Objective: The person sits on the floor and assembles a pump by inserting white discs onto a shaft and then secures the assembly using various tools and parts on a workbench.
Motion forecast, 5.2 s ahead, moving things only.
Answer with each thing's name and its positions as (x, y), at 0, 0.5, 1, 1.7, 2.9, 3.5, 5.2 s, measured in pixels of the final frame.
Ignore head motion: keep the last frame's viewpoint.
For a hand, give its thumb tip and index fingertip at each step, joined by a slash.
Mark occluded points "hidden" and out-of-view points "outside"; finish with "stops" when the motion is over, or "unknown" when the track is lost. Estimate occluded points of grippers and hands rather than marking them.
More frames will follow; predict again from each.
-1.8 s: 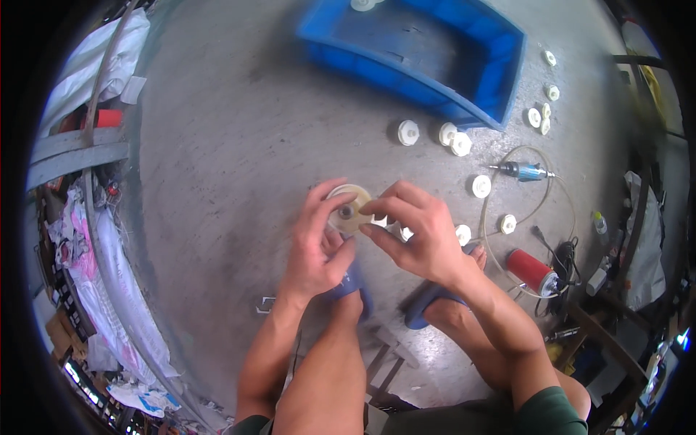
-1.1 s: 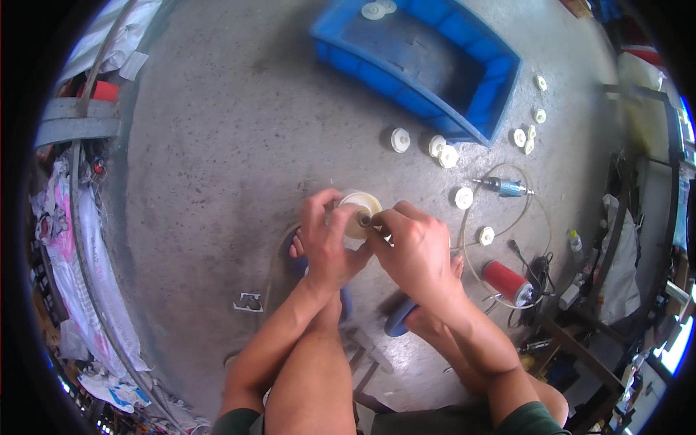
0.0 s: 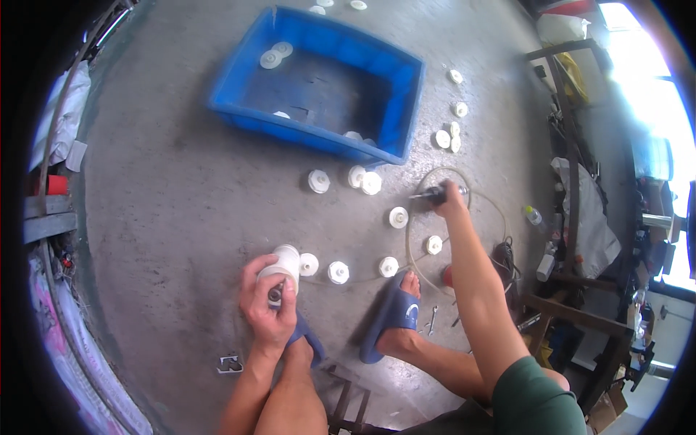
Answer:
stack of white discs on a shaft: (283, 268) (287, 268) (289, 266) (300, 263) (297, 257) (287, 254) hidden
blue pneumatic screwdriver: (440, 194) (420, 215) (408, 229) (421, 251) (435, 276) (417, 189) (443, 233)
left hand: (295, 280)/(287, 278) (295, 267)/(290, 275) (296, 268)/(293, 275) (325, 259)/(313, 264) (359, 247)/(352, 253) (270, 222)/(280, 225) unknown
right hand: (444, 180)/(441, 184) (447, 200)/(426, 196) (412, 215)/(407, 198) (414, 236)/(426, 181) (386, 263)/(407, 230) (399, 181)/(401, 178) unknown

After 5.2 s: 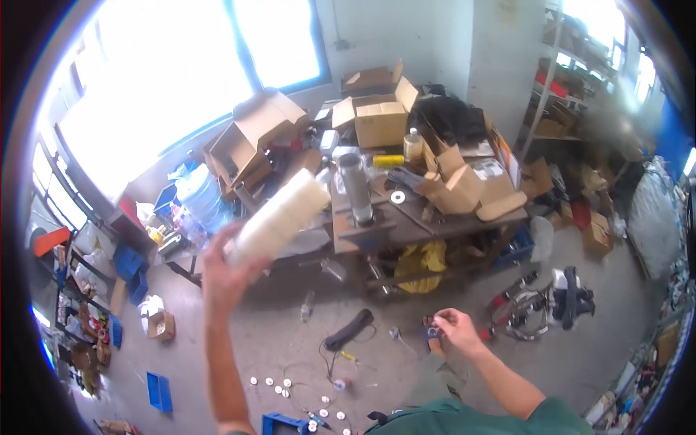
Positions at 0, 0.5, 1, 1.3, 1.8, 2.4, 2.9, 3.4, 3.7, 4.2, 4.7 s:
stack of white discs on a shaft: (278, 217) (328, 143) (356, 153) (349, 171) hidden hidden hidden hidden hidden hidden hidden
white disc with center hole: (398, 197) (398, 197) (395, 206) (375, 160) (351, 167) (352, 173) (377, 165) hidden hidden hidden hidden
stainless steel pump casing: (356, 190) (356, 190) (356, 190) (352, 186) (356, 183) (353, 175) (370, 177) (367, 150) (380, 136) (375, 123) (373, 124)
black pump end cap: hidden (357, 174) (357, 174) (357, 174) (357, 174) (364, 168) (370, 109) (378, 101) (385, 84) (376, 80) (363, 80)
left hand: (266, 265)/(248, 236) (321, 143)/(317, 131) (349, 161)/(346, 141) (360, 183)/(337, 163) (366, 181)/(338, 163) (367, 184)/(335, 169) (378, 184)/(358, 173) (377, 172)/(357, 159) (392, 170)/(389, 152) (390, 151)/(369, 140) (391, 153)/(376, 147)
right hand: (432, 322)/(431, 320) (411, 226)/(412, 223) (396, 208)/(400, 206) (381, 166)/(380, 164) (370, 163)/(358, 156) (363, 173)/(359, 158) (373, 103)/(371, 86) (372, 103)/(373, 93) (399, 86)/(369, 77) (375, 84)/(364, 80) (359, 83)/(361, 84)

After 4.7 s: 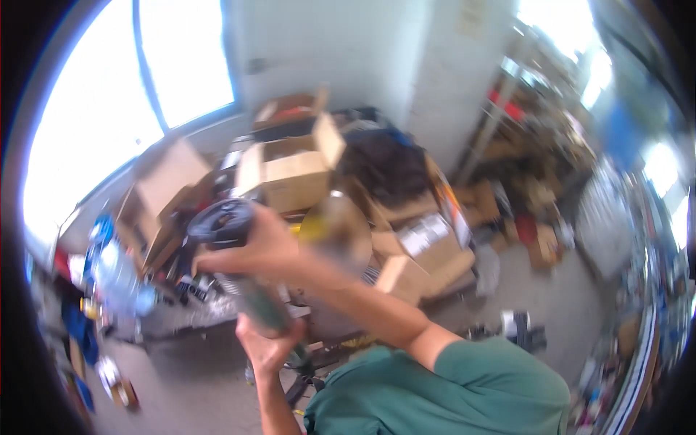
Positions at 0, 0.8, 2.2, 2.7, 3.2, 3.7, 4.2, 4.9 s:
stainless steel pump casing: (259, 302) (250, 308) (249, 335) (253, 336) (249, 329) (253, 325) (262, 329) (262, 329)
black pump end cap: (224, 226) (212, 246) (228, 323) (246, 318) (237, 309) (248, 308) (229, 298) (218, 295)
long dark metal bar: hidden hidden (349, 275) (316, 225) (294, 299) (266, 344) (232, 307) (237, 281)
left hand: (296, 324)/(275, 306) (294, 330)/(278, 301) (262, 305)/(220, 304) (283, 314)/(229, 305) (265, 314)/(236, 306) (272, 344)/(260, 309) (251, 394)/(238, 386) (181, 322)/(177, 324)
right hand: (209, 271)/(227, 218) (218, 263)/(238, 214) (427, 282)/(438, 278) (335, 165)/(351, 161) (381, 344)/(405, 332) (260, 432)/outside (231, 224)/(222, 227) (310, 226)/(315, 209)

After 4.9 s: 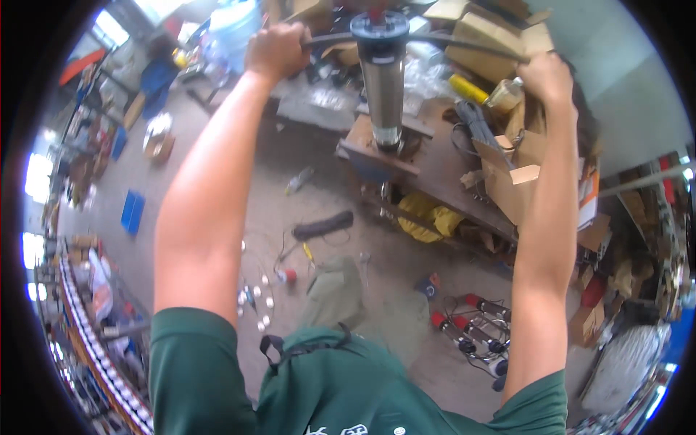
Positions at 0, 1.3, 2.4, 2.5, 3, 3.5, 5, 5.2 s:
stainless steel pump casing: (384, 92) (384, 92) (373, 48) (373, 35) (359, 40) (360, 9) (331, 73) (327, 64)
black pump end cap: (380, 29) (411, 33) (324, 178) (318, 175) (294, 208) (327, 170) (314, 187) (309, 188)
long dark metal bar: (408, 38) (464, 46) (474, 246) (450, 209) (430, 160) hidden (434, 169) (434, 169)
left hand: (304, 37)/(295, 40) (356, 17)/(353, 15) (339, 60)/(400, 90) (342, 51)/(403, 85) (320, 66)/(405, 106) (305, 41)/(420, 21) (304, 62)/(357, 86) (301, 56)/(355, 82)
right hand: (513, 62)/(522, 57) (550, 132)/(560, 134) (460, 266)/(454, 284) (428, 256)/(421, 272) (415, 208)/(409, 214) (411, 207)/(407, 212) (432, 233)/(428, 237) (452, 266)/(447, 270)

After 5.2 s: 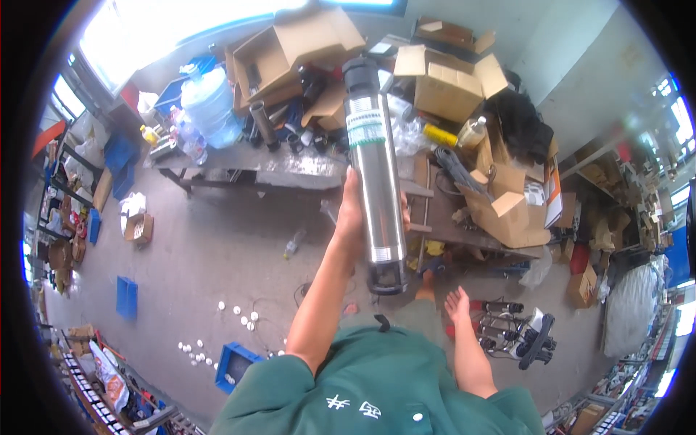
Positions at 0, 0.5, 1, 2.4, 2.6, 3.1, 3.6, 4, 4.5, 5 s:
stainless steel pump casing: (375, 177) (379, 165) (383, 169) (362, 392) (374, 409) (374, 388) (351, 324) (357, 318) stops
black pump end cap: (387, 276) (391, 264) (394, 291) (360, 361) (375, 383) (401, 394) (353, 328) (359, 321) stops
left hand: (348, 168)/(396, 188) (348, 157)/(381, 169) (354, 168)/(386, 163) (379, 407)/(356, 403) (388, 422)/(366, 420) (373, 401)/(356, 388) (310, 395)/(306, 393) (318, 351)/(314, 345) (286, 348)/(283, 345) (314, 332)/(301, 327)
right hand: (460, 285)/(456, 289) (459, 303)/(454, 306) (456, 311)/(453, 314) unknown

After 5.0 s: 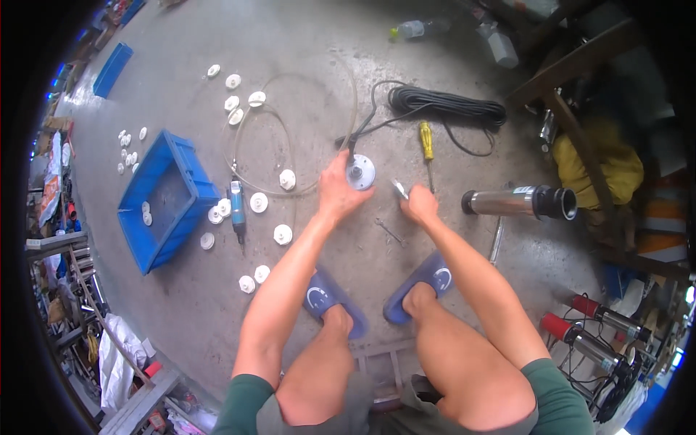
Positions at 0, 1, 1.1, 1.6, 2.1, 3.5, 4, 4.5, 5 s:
metal pliers: (402, 192) (388, 208) (387, 207) (378, 205) (399, 231) hidden hidden hidden hidden
shiny stepped steel cylinder: (548, 126) (548, 126) (548, 126) (548, 126) (548, 126) (551, 119) (546, 133) (590, 225) (627, 78)
left hand: (371, 184)/(350, 154) (379, 202)/(348, 177) (379, 200)/(348, 177) (352, 205)/(337, 199) (368, 221)/(368, 225) (417, 172)/(423, 156) (448, 151)/(440, 100) unknown
right hand: (400, 199)/(414, 195) (412, 223)/(402, 209) (416, 219)/(406, 206) (415, 219)/(407, 207) (421, 243)/(417, 230) (530, 155)/(531, 149) (546, 153)/(546, 155) (596, 262)/(596, 262) (637, 112)/(637, 112)

